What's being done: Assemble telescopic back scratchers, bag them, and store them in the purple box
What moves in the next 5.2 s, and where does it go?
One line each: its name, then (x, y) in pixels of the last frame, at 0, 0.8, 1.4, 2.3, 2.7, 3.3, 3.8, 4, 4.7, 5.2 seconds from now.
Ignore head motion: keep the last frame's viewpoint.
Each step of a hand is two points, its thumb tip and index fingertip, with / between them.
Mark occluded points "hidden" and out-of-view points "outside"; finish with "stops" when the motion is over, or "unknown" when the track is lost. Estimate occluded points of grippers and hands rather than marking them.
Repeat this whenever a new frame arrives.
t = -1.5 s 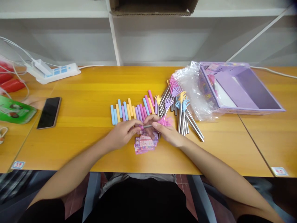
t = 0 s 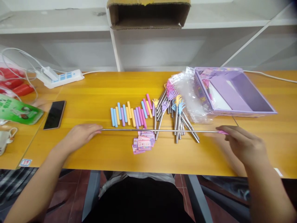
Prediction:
pink telescopic back scratcher: (159, 131) (162, 139) (149, 145) (141, 152) (143, 151) (168, 149) (160, 144) (161, 149) (141, 161) (141, 158)
left hand: (102, 132)/(104, 131) (99, 139)/(95, 142) (122, 149)/(120, 150) (132, 154)/(126, 155) (133, 152)/(123, 153) (96, 149)/(87, 152) (98, 147)/(89, 151) (102, 151)/(93, 154) (137, 163)/(128, 164) (138, 160)/(129, 161)
right hand: (224, 133)/(213, 131) (227, 141)/(225, 138) (181, 145)/(179, 136) (158, 152)/(160, 155) (165, 151)/(165, 154) (239, 150)/(238, 148) (225, 143)/(224, 142) (224, 149)/(225, 150) (157, 161)/(161, 165) (154, 157)/(159, 159)

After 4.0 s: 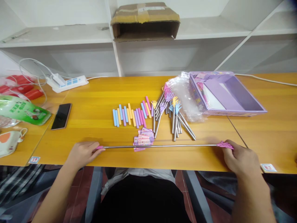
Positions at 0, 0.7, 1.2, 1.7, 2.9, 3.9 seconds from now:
pink telescopic back scratcher: (160, 146) (142, 158) (142, 155) (142, 155) (165, 150) (146, 162)
left hand: (105, 148)/(96, 151) (138, 159)/(129, 160) (139, 156)/(130, 158) (138, 157)/(129, 158) (106, 150)/(97, 153) (135, 164)/(126, 165)
right hand: (220, 146)/(221, 148) (156, 157)/(160, 161) (154, 154)/(158, 156) (156, 154)/(159, 157) (229, 150)/(229, 150) (166, 161)/(168, 162)

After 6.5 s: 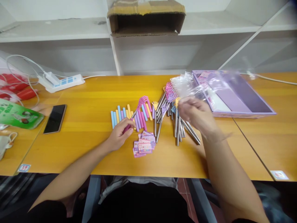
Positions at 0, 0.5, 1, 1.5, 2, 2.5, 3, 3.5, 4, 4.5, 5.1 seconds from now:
pink telescopic back scratcher: (134, 115) (145, 124) (150, 121) (142, 128) (144, 127) (134, 121) (129, 121) (126, 120) (124, 116) (125, 113) (130, 116)
clear plastic bag: (218, 85) (138, 123) (133, 120) (83, 105) (97, 97) (92, 98) (99, 95) (107, 103) (122, 113) (123, 109) (127, 112)
left hand: (133, 129)/(135, 129) (144, 146)/(142, 144) (142, 142)/(139, 142) (117, 115)/(117, 119) (123, 117)/(119, 116) (121, 115)/(121, 113) (122, 115)/(124, 116) (124, 117)/(125, 117) (136, 131)/(137, 131) (138, 132)/(136, 126) (139, 136)/(140, 132)
right hand: (180, 104)/(180, 105) (144, 132)/(148, 128) (148, 121)/(146, 123) (145, 132)/(143, 137) (145, 129)/(143, 134) (145, 129)/(142, 125) (142, 135)/(141, 128) (142, 137)/(141, 132) (139, 142)/(142, 132) (143, 140)/(140, 139) (142, 134)/(145, 134)

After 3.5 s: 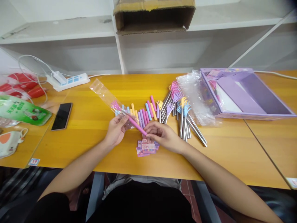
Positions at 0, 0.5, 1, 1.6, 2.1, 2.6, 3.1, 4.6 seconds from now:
pink telescopic back scratcher: (130, 118) (128, 115) (129, 112) (134, 115) (135, 116) (138, 118) (136, 135) (142, 172)
clear plastic bag: (111, 101) (126, 112) (127, 108) (132, 110) (132, 111) (135, 110) (134, 128) (142, 165)
left hand: (129, 115)/(130, 116) (141, 130)/(141, 130) (142, 132)/(140, 125) (144, 135)/(145, 131) (144, 138)/(143, 135) (147, 140)/(146, 134) (132, 120)/(136, 119) (142, 133)/(135, 144)
right hand: (146, 136)/(145, 131) (143, 141)/(147, 131) (147, 140)/(144, 138) (146, 133)/(149, 133) (144, 134)/(149, 128) (145, 134)/(146, 128) (145, 153)/(147, 151) (154, 148)/(153, 145)

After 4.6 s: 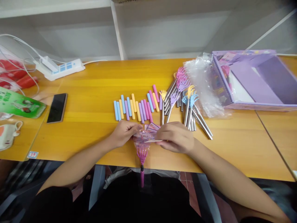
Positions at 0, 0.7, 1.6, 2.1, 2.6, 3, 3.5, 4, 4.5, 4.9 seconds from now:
pink telescopic back scratcher: (142, 167) (147, 168) (147, 165) (149, 166) (151, 167) (149, 167) (150, 167) (149, 145) (145, 131) (280, 27)
clear plastic bag: (142, 160) (148, 161) (150, 158) (151, 159) (156, 160) (152, 160) (153, 160) (146, 139) (139, 128) (280, 13)
pink printed label card: (149, 139) (149, 125) (149, 130) (150, 134) (152, 136) (154, 135) (151, 137) (129, 111) (114, 102) outside
left hand: (143, 126)/(135, 138) (148, 139)/(147, 134) (147, 137)/(147, 130) (146, 137)/(148, 130) (148, 145)/(151, 126) (149, 144)/(147, 140) (149, 150)/(149, 133) (137, 122)/(131, 113) (126, 108)/(122, 105) (128, 111)/(129, 109)
right hand: (155, 143)/(155, 140) (151, 129)/(148, 125) (152, 125)/(157, 131) (153, 123)/(156, 129) (158, 118)/(161, 130) (150, 140)/(155, 140) (149, 144)/(158, 144) (153, 156)/(154, 149) (150, 137)/(155, 132) (242, 64)/(245, 60)

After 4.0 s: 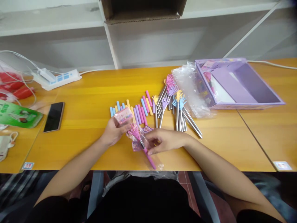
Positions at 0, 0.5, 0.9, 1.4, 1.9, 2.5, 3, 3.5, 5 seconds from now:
pink telescopic back scratcher: (142, 146) (136, 133) (225, 55) (211, 85) (209, 83) stops
clear plastic bag: (139, 139) (132, 129) (228, 44) (210, 80) stops
pink printed label card: (123, 116) (112, 109) (236, 9) (207, 64) stops
blue handle sleeve: (111, 113) (111, 113) (111, 113) (111, 113) (111, 113) (108, 115) (127, 119) (131, 124) (130, 123)
metal scratcher rod with blue claw: (181, 115) (181, 115) (181, 115) (181, 115) (181, 115) (181, 120) (204, 108) (171, 136) (154, 113)
left hand: (132, 126)/(127, 118) (121, 114)/(118, 111) (123, 116)/(124, 114) (126, 118)/(126, 116) (108, 109)/(106, 108) (109, 113)/(106, 108) (129, 121)/(132, 117) (132, 125)/(130, 122) (131, 125)/(137, 118)
right hand: (148, 157)/(149, 150) (145, 140)/(149, 134) (218, 72)/(221, 69) (216, 92)/(213, 92) (193, 91)/(192, 97) (175, 103)/(181, 109) (200, 85)/(197, 96) (178, 107)/(177, 113) (181, 102)/(181, 107)

